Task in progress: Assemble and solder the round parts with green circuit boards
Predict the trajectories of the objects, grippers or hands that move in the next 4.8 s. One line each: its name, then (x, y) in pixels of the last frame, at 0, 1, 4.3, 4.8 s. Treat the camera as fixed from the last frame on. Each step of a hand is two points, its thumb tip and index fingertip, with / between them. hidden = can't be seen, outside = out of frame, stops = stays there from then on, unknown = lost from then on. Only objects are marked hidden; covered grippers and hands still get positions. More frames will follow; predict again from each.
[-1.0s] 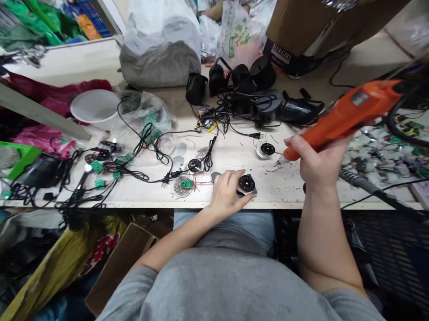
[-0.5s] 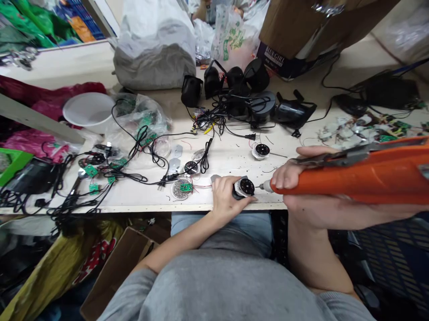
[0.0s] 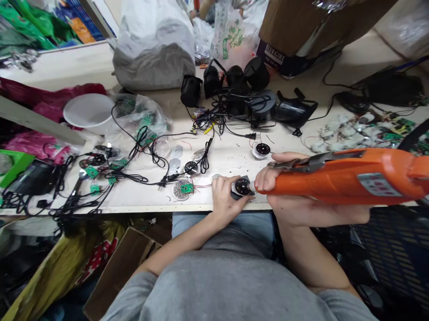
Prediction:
orange electric screwdriver: (345, 178) (296, 161) (296, 160) (284, 163)
left hand: (254, 194)/(240, 178) (249, 193)/(238, 179) (204, 124)/(203, 124) (216, 96)/(212, 92)
right hand: (377, 211)/(283, 158) (326, 172)/(262, 155) (328, 172)/(263, 149) (310, 170)/(251, 152)

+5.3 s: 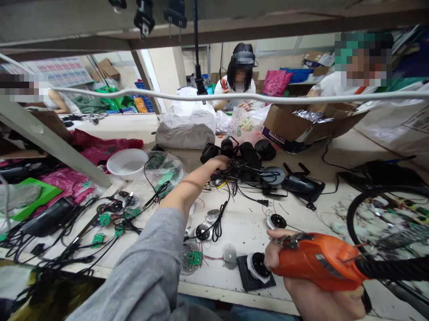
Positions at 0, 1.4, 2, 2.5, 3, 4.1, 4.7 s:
orange electric screwdriver: (316, 262) (336, 278) (340, 280) (336, 270) hidden (344, 283) (329, 284)
yellow-handled cutting pliers: hidden hidden (221, 296) (228, 272) (236, 279) (240, 278) (240, 275)
shiny white round plate: (253, 267) (253, 267) (253, 267) (253, 267) hidden (255, 273) (257, 275)
right hand: (357, 286)/(276, 235) (386, 308)/(291, 248) outside/(285, 250) outside/(285, 243) unknown

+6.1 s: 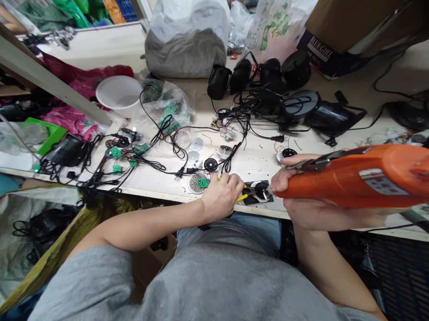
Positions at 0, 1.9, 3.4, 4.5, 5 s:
orange electric screwdriver: (355, 178) hidden outside (403, 193) (363, 192)
yellow-handled cutting pliers: (243, 193) (189, 115) (203, 117) stops
black perforated round disc: (262, 190) (261, 191) (284, 189) stops
shiny white round plate: hidden (254, 190) hidden hidden (240, 187)
left hand: (231, 195)/(237, 182) (223, 122)/(217, 107) (282, 188)/(284, 184) (265, 205)/(266, 192) (244, 194)/(237, 179)

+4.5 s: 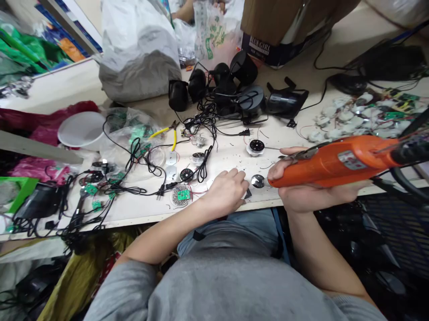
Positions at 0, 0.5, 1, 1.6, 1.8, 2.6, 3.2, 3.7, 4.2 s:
orange electric screwdriver: (332, 164) (302, 171) (278, 176) (277, 175) (276, 176) (284, 174) (288, 175) (289, 174) (299, 173)
shiny white round plate: hidden (217, 191) (220, 183) (228, 199) (230, 197) (233, 191) (232, 194) stops
small silver round cap: hidden (219, 195) (222, 185) (228, 204) (230, 201) hidden hidden (232, 192) (231, 192)
left hand: (245, 202)/(243, 188) (217, 198)/(211, 185) (217, 188)/(220, 177) (226, 190)/(228, 192) (226, 189)/(229, 190) (241, 195)/(226, 188) (229, 197)/(239, 184) (233, 203)/(233, 185) (231, 202)/(234, 187)
right hand: (375, 180)/(289, 153) (338, 191)/(270, 159) (308, 188)/(254, 168) (307, 188)/(256, 165) (307, 188)/(255, 167) (317, 187)/(261, 168) (319, 186)/(262, 165) (323, 189)/(258, 166) (335, 194)/(264, 165)

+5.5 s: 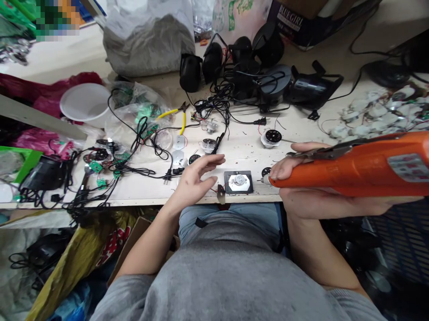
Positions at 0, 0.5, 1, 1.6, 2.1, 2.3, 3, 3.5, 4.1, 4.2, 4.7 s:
orange electric screwdriver: hidden (343, 172) (327, 168) (294, 162) (294, 161) (290, 161) (293, 161) (333, 177) (266, 158) (260, 159) (295, 167)
grey metal plate with red wires: (221, 193) hidden hidden hidden hidden hidden hidden (234, 177) (230, 179) stops
left hand: (216, 177)/(225, 157) (243, 189)/(243, 174) (242, 189)/(243, 175) (243, 190)/(242, 176) (243, 189)/(242, 176) (242, 189)/(242, 176) (242, 189)/(242, 176) (236, 179)/(235, 180) (230, 183)/(229, 185) (230, 183)/(229, 185) (228, 179)/(230, 181)

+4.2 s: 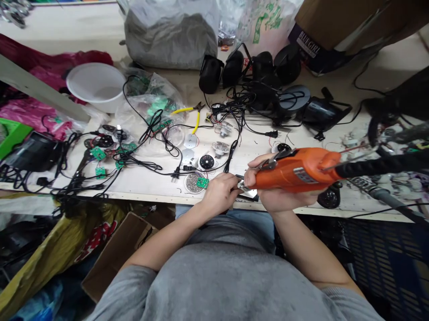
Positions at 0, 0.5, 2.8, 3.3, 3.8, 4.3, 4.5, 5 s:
orange electric screwdriver: (295, 171) (348, 184) (362, 194) (332, 192) (390, 198) (411, 200) (424, 204) (351, 181)
small silver round cap: (249, 186) (249, 186) (249, 186) (251, 186) (244, 173) (242, 172) (241, 172) (238, 171)
grey metal plate with red wires: (241, 185) (242, 182) (233, 201) stops
left hand: (239, 189)/(238, 191) (239, 185)/(240, 187) (190, 177)/(189, 181) (249, 189)/(251, 186) (247, 179)/(249, 170) (251, 183)/(257, 176) (256, 187)/(255, 188) (218, 170)/(223, 170)
right hand: (327, 187)/(258, 164) (406, 223)/(272, 165) (397, 227)/(295, 170) (371, 218)/(284, 172) outside/(315, 166) outside/(324, 166) outside/(335, 166) (406, 207)/(312, 168)

